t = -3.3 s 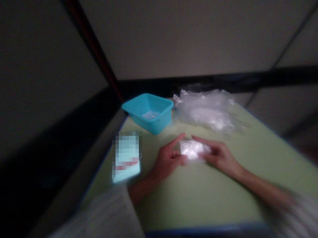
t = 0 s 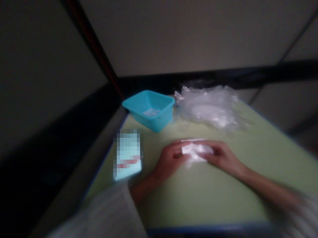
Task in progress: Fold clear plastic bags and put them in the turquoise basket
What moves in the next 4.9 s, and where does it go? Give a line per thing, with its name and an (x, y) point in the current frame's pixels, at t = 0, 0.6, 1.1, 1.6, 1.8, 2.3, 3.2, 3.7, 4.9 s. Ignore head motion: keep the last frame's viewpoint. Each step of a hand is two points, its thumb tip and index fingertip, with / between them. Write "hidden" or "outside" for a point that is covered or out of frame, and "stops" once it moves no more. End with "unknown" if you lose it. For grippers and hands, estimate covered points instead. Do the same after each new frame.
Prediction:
left hand: (192, 156)/(192, 144) (194, 160)/(191, 142) (192, 161)/(188, 139) (191, 161)/(186, 136) (191, 161)/(186, 135) (191, 161)/(185, 135) (188, 156)/(183, 134) (187, 154)/(183, 135) (157, 123)/(154, 125)
right hand: (198, 154)/(192, 145) (199, 157)/(191, 145) (198, 159)/(191, 143) (199, 159)/(191, 140) (199, 158)/(192, 137) (199, 157)/(192, 136) (200, 149)/(192, 140) stops

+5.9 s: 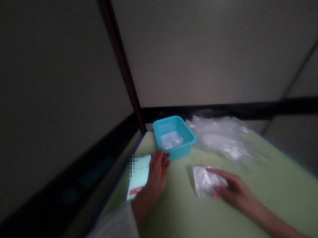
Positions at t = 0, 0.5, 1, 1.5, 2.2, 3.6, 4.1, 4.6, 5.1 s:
folded clear plastic bag: (207, 180) (225, 193) (217, 158) (199, 160) (198, 163) (198, 161) (194, 153) (169, 138) (165, 140)
turquoise plastic basket: (173, 138) (184, 135) (198, 143) (209, 154) (211, 155) (210, 155) (201, 145) (170, 133) (166, 137)
left hand: (163, 151)/(162, 153) (167, 152)/(162, 155) (176, 159)/(171, 161) (183, 165)/(180, 170) (185, 167)/(181, 171) (184, 166)/(180, 170) (180, 160)/(175, 163) (163, 148)/(160, 155) (159, 146)/(157, 153)
right hand: (213, 187)/(205, 173) (235, 193)/(224, 179) (220, 154)/(212, 149) (204, 151)/(193, 150) (201, 158)/(193, 157) (204, 152)/(193, 149) (209, 136)/(201, 133) (219, 156)/(212, 154) (221, 162)/(214, 158)

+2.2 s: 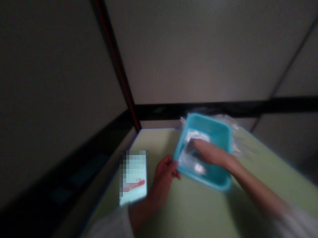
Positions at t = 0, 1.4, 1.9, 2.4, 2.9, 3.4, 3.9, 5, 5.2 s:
folded clear plastic bag: (193, 159) (192, 157) (189, 149) (165, 135) (161, 138) stops
turquoise plastic basket: (205, 151) (204, 151) (196, 142) (166, 130) (161, 134) stops
thin clear plastic bag: hidden hidden hidden hidden hidden hidden (216, 139) (201, 188) (204, 189)
left hand: (180, 163)/(176, 167) (180, 162)/(175, 166) (176, 157)/(170, 160) (159, 146)/(155, 152) (155, 144)/(152, 151) (155, 146)/(153, 148) (178, 162)/(175, 159) (190, 176)/(185, 164) (192, 179)/(185, 163)
right hand: (195, 154)/(188, 153) (198, 149)/(188, 145) (203, 133)/(195, 130) (212, 152)/(206, 150) (214, 158)/(207, 154) (213, 153)/(208, 144) (213, 156)/(205, 151) (209, 167)/(206, 154) (210, 170)/(205, 157)

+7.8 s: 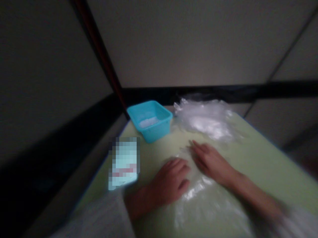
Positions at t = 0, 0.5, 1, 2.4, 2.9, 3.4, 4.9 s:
thin clear plastic bag: (203, 192) (204, 192) (202, 188) (202, 186) (202, 186) (203, 187) (201, 183)
left hand: (188, 182)/(192, 174) (191, 193)/(196, 166) (188, 191)/(189, 159) (175, 165)/(180, 148) (175, 167)/(179, 149) (177, 167)/(180, 147) (188, 188)/(196, 162)
right hand: (196, 158)/(189, 149) (189, 167)/(181, 153) (195, 158)/(188, 143) (202, 140)/(200, 149) (190, 159)/(188, 158) (196, 155)/(195, 158) (207, 185)/(209, 191)

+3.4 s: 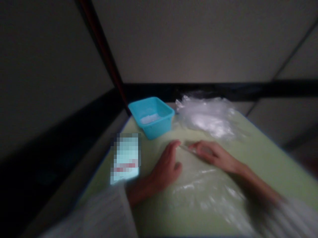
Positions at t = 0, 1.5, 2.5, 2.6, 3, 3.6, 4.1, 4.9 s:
thin clear plastic bag: (203, 184) (201, 179) (199, 169) (198, 168) (197, 167) (197, 167) (197, 167) (193, 176)
left hand: (177, 164)/(180, 144) (188, 184)/(197, 159) (192, 194)/(202, 181) (195, 199)/(205, 186) (197, 218)/(210, 192) (197, 219)/(210, 194) (197, 216)/(208, 193) outside/(221, 228)
right hand: (197, 152)/(195, 155) (207, 182)/(209, 187) (213, 164)/(205, 160) (214, 153)/(208, 149) (205, 166)/(203, 163) (207, 169)/(209, 169) (206, 148)/(207, 152) (198, 165)/(188, 158)

